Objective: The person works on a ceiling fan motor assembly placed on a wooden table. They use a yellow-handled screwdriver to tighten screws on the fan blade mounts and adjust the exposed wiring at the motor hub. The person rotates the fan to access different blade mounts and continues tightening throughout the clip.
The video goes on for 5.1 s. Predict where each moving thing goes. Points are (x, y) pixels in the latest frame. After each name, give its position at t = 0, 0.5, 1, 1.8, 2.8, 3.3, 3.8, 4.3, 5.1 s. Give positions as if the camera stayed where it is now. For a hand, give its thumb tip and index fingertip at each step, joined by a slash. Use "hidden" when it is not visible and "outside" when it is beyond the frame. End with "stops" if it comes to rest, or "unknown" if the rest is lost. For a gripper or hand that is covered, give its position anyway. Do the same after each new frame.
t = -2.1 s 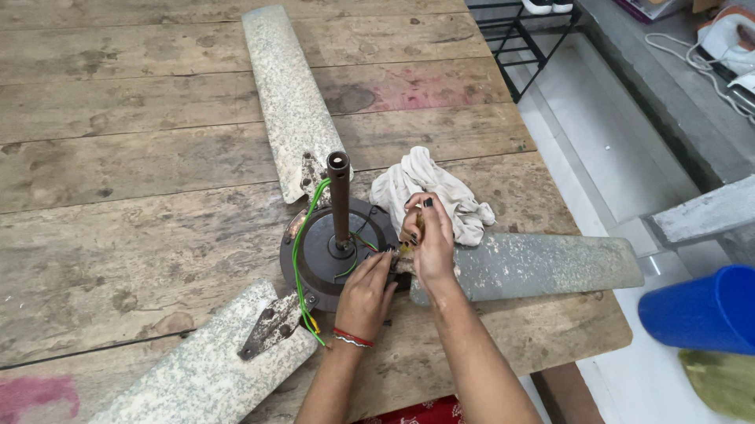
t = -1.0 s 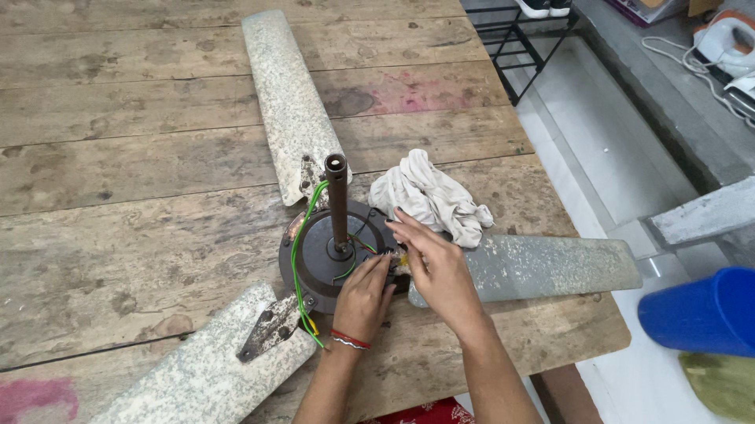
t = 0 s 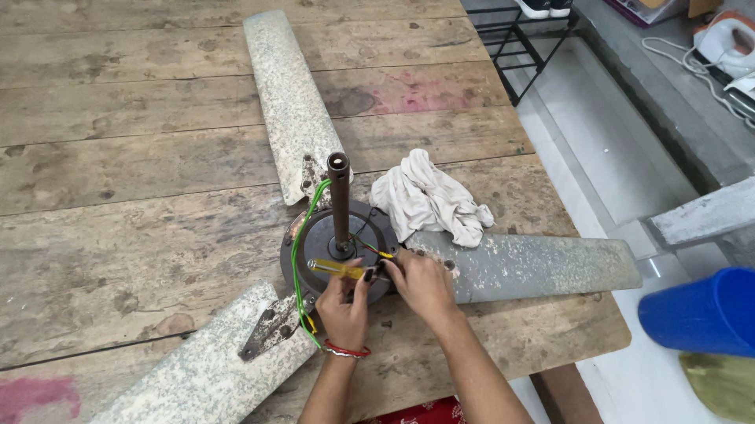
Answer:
yellow-handled screwdriver: (337, 270) (346, 268) (349, 271) (348, 270) (347, 270) (347, 270) (349, 268) (351, 269) (425, 234)
left hand: (364, 275)/(357, 259) (368, 279)/(360, 265) (369, 281)/(362, 268) (369, 282)/(363, 267) (367, 282)/(363, 267) (368, 282)/(363, 268) (369, 281)/(363, 267) (370, 281)/(366, 267) (423, 258)/(419, 253)
right hand: (388, 263)/(403, 268) (402, 271)/(391, 266) (395, 266)/(397, 263) (399, 268)/(393, 266) (388, 271)/(400, 260) (397, 275)/(392, 273) (399, 320)/(401, 314) (403, 326)/(399, 316) (453, 303)/(469, 284)

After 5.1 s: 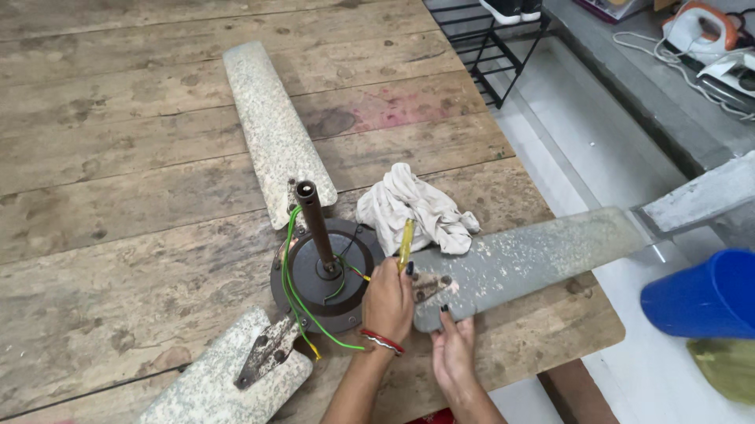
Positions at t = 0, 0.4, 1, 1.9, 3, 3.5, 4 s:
yellow-handled screwdriver: (405, 247) (463, 220) (440, 208) (502, 246) (395, 236) (409, 273) (406, 237)
ceiling fan motor assembly: (329, 274) (329, 274) (329, 274) (329, 274) (346, 272) (341, 274) (337, 279)
grey speckled fan blade: (525, 259) (535, 202) (505, 206) (518, 184) (501, 161) stops
crumpled white cloth: (415, 212) (415, 212) (425, 222) (587, 269) (553, 287) stops
left hand: (405, 271)/(401, 267) (472, 251)/(452, 219) (437, 245)/(426, 215) (514, 281)/(504, 254) (370, 276)/(329, 248) (354, 279)/(343, 242) (342, 259)/(324, 246)
right hand: (443, 312)/(459, 291) (536, 292)/(546, 267) (560, 258)/(551, 239) (576, 303)/(565, 257) (383, 245)/(387, 243) (387, 283)/(398, 276) (413, 264)/(400, 248)

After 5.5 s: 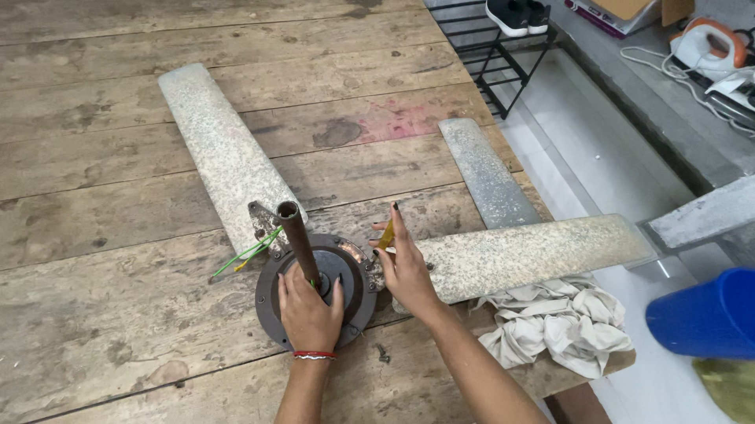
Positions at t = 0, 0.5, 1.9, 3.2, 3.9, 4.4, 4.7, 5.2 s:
yellow-handled screwdriver: (386, 237) (388, 234) (378, 236) (373, 250) stops
right hand: (378, 252)/(393, 206) (373, 246)/(401, 205) (378, 244)/(371, 214) (378, 238)/(378, 236) (382, 245)/(368, 223) (386, 245)/(368, 218) (376, 247)/(369, 225) (385, 249)/(376, 228)

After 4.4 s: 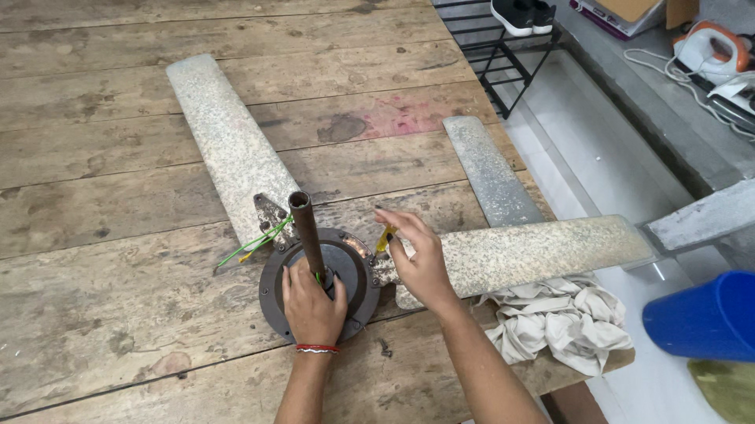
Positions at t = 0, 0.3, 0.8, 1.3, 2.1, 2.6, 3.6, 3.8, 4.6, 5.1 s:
yellow-handled screwdriver: (383, 239) (386, 240) (381, 240) (383, 250) (391, 239) (388, 244) (394, 255) (391, 258) (406, 261) (399, 273)
right hand: (394, 240)/(377, 212) (383, 242)/(378, 220) (393, 244)/(384, 223) (386, 245)/(384, 239) (398, 242)/(394, 216) (395, 248)/(393, 217) (400, 258)/(400, 235) (396, 263)/(392, 239) (406, 263)/(408, 246) (386, 272)/(399, 263)

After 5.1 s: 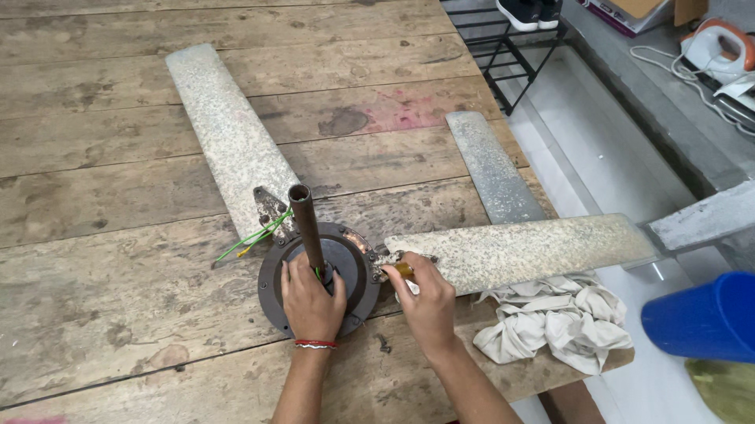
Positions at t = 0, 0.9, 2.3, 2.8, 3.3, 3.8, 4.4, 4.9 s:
yellow-handled screwdriver: (400, 270) (407, 268) (384, 253) (386, 258) (391, 269) hidden hidden (324, 265)
left hand: (332, 272)/(309, 252) (332, 272)/(309, 254) (378, 266)/(379, 245) (382, 265)/(371, 257) (376, 276)/(377, 247) (379, 265)/(369, 250) (378, 267)/(369, 258) (317, 285)/(317, 272)
right hand: (387, 269)/(400, 260) (408, 273)/(405, 258) (374, 261)/(368, 206) (371, 260)/(374, 241) (380, 275)/(364, 260) (373, 263)/(362, 244) (390, 264)/(367, 256) (385, 251)/(381, 239)

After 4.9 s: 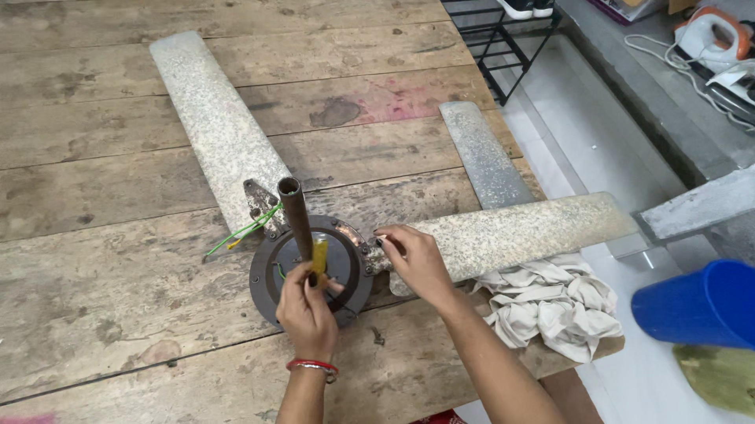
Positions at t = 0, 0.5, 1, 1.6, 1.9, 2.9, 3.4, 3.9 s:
yellow-handled screwdriver: (320, 259) (308, 272) (310, 271) (311, 271) (312, 270) (316, 264) (397, 267) (391, 249)
small dark screw: (367, 250) (360, 249) (360, 248) hidden hidden (382, 333) hidden hidden
left hand: (312, 279)/(312, 266) (310, 280)/(298, 265) (312, 279)/(299, 265) (312, 280)/(300, 266) (313, 280)/(301, 265) (318, 279)/(306, 262) (365, 279)/(332, 273) (327, 235)/(325, 235)
right hand: (381, 244)/(376, 232) (363, 251)/(360, 245) (363, 250)/(362, 240) (364, 255)/(366, 236) (362, 244)/(353, 234) (392, 319)/(388, 305) (408, 244)/(398, 234) (401, 229)/(394, 225)

